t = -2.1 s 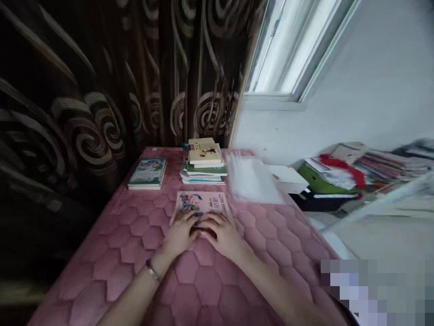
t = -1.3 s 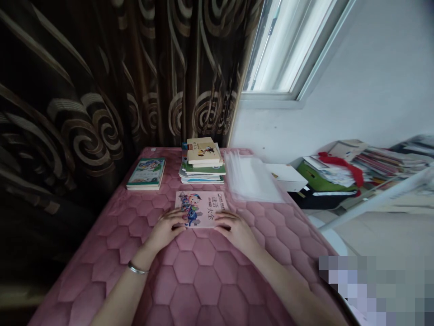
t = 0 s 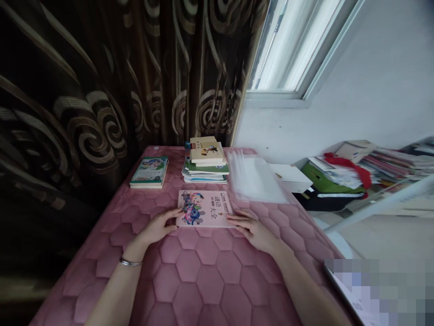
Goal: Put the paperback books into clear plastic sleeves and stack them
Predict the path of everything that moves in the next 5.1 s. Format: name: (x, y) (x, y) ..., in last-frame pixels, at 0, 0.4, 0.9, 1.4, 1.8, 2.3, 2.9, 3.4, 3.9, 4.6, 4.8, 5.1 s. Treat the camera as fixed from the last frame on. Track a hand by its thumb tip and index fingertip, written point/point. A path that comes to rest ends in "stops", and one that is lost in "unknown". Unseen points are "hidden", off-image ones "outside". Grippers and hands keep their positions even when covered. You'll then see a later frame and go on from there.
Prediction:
left hand: (175, 227)/(185, 212) (176, 227)/(185, 212) (193, 228)/(192, 218) (197, 224)/(199, 223) (185, 203)/(193, 201) (182, 202)/(193, 197) (190, 219)/(196, 213) (199, 235)/(207, 233) (200, 233)/(199, 226) (186, 233)/(188, 208) (185, 233)/(191, 216) (197, 242)/(203, 226)
right hand: (237, 225)/(226, 221) (237, 225)/(226, 221) (227, 201)/(216, 199) (214, 194)/(211, 195) (223, 210)/(217, 196) (226, 215)/(216, 202) (225, 212)/(216, 204) (210, 238)/(206, 232) (208, 233)/(207, 233) (228, 234)/(218, 231) (229, 234)/(218, 230) (219, 239)/(214, 231)

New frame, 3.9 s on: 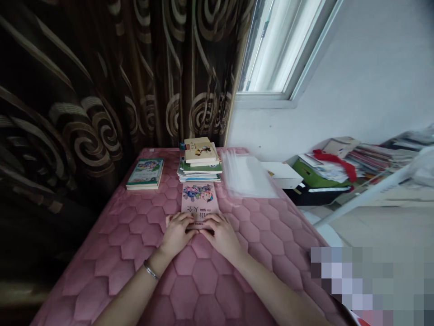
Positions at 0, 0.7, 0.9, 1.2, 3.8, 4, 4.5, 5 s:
pink illustrated paperback book: (200, 205) (200, 206) (200, 206) (200, 206) (194, 212) (193, 208) (199, 208) (198, 208)
left hand: (195, 230)/(195, 223) (182, 231)/(183, 206) (182, 230)/(187, 214) (192, 239)/(198, 223) (182, 201)/(180, 199) (183, 197)/(183, 195) (184, 197)/(191, 190) (185, 220)/(193, 221)
right hand: (203, 229)/(202, 229) (222, 229)/(212, 227) (223, 229)/(213, 226) (214, 235)/(209, 227) (208, 195)/(208, 194) (216, 200)/(217, 197) (223, 206)/(224, 203) (223, 207)/(224, 203)

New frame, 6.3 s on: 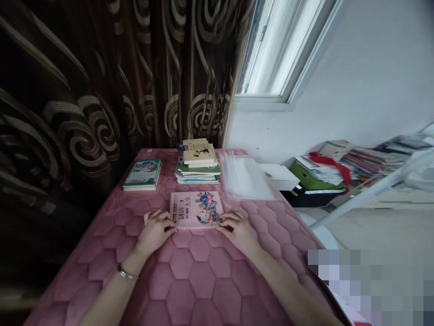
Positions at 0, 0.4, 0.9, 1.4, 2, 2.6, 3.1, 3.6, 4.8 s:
left hand: (176, 228)/(176, 229) (170, 229)/(177, 225) (173, 232)/(178, 228) (192, 227)/(194, 229) (173, 228)/(178, 224) (185, 230)/(182, 231) (178, 221)/(182, 224) (177, 203)/(180, 199) (187, 202)/(186, 205)
right hand: (219, 226)/(220, 228) (224, 225)/(221, 228) (221, 232)/(216, 228) (196, 229)/(197, 229) (224, 225)/(218, 227) (210, 210)/(209, 212) (201, 197)/(203, 196) (213, 209)/(217, 216) (214, 202)/(215, 209)

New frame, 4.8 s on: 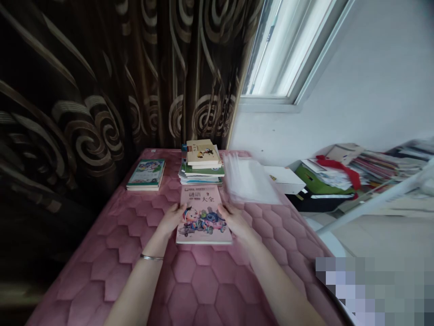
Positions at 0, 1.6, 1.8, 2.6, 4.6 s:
pink illustrated paperback book: (203, 215) (206, 196) (205, 196) (203, 211) (185, 196)
left hand: (190, 203)/(189, 206) (194, 186)/(190, 191) (192, 188)/(190, 189) (199, 219)/(200, 203) (170, 202)/(171, 197)
right hand: (217, 204)/(218, 211) (218, 187)/(217, 195) (218, 188)/(217, 194) (209, 218)/(210, 206) (198, 197)/(196, 202)

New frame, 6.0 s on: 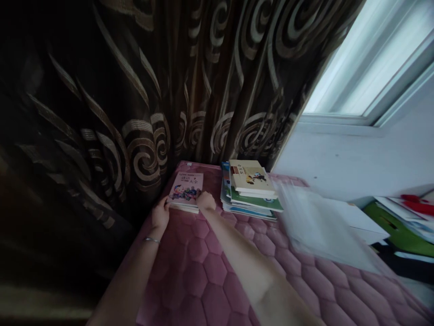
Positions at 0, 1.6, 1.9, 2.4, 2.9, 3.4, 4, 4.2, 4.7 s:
clear plastic sleeve: hidden hidden hidden hidden hidden (328, 221) (357, 230) (299, 278) (267, 286)
left hand: (168, 204)/(169, 196) (166, 203)/(167, 196) (166, 203)/(167, 197) (183, 234)/(186, 223) (234, 258)/(233, 244) (234, 258)/(233, 245) (234, 259)/(235, 245) (233, 257)/(234, 246) (226, 249)/(231, 244)
right hand: (196, 192)/(198, 197) (198, 209)/(197, 201) (199, 209)/(197, 200) (257, 265)/(247, 254) (271, 268)/(258, 260) (321, 233)/(321, 223) (378, 243)/(360, 226) (298, 299)/(276, 279) (305, 273)/(294, 266)

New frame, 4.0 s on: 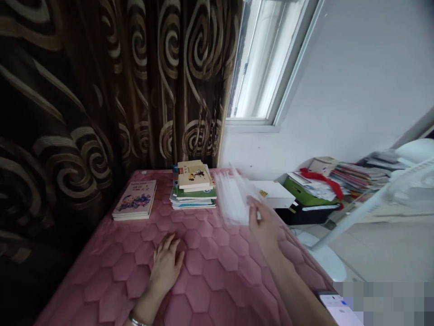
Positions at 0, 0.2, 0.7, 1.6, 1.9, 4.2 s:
clear plastic sleeve: (245, 201) (214, 248) (202, 264) (188, 263) (176, 262) (193, 265)
left hand: (178, 252)/(180, 240) (176, 250)/(179, 240) (171, 245)/(176, 239) (178, 249)/(172, 243) (154, 247)/(148, 239) (210, 297)/(210, 262)
right hand: (253, 206)/(248, 198) (212, 264)/(200, 255) (225, 243)/(221, 241) (206, 256)/(201, 253) (207, 258)/(209, 245) (200, 187)/(204, 189)

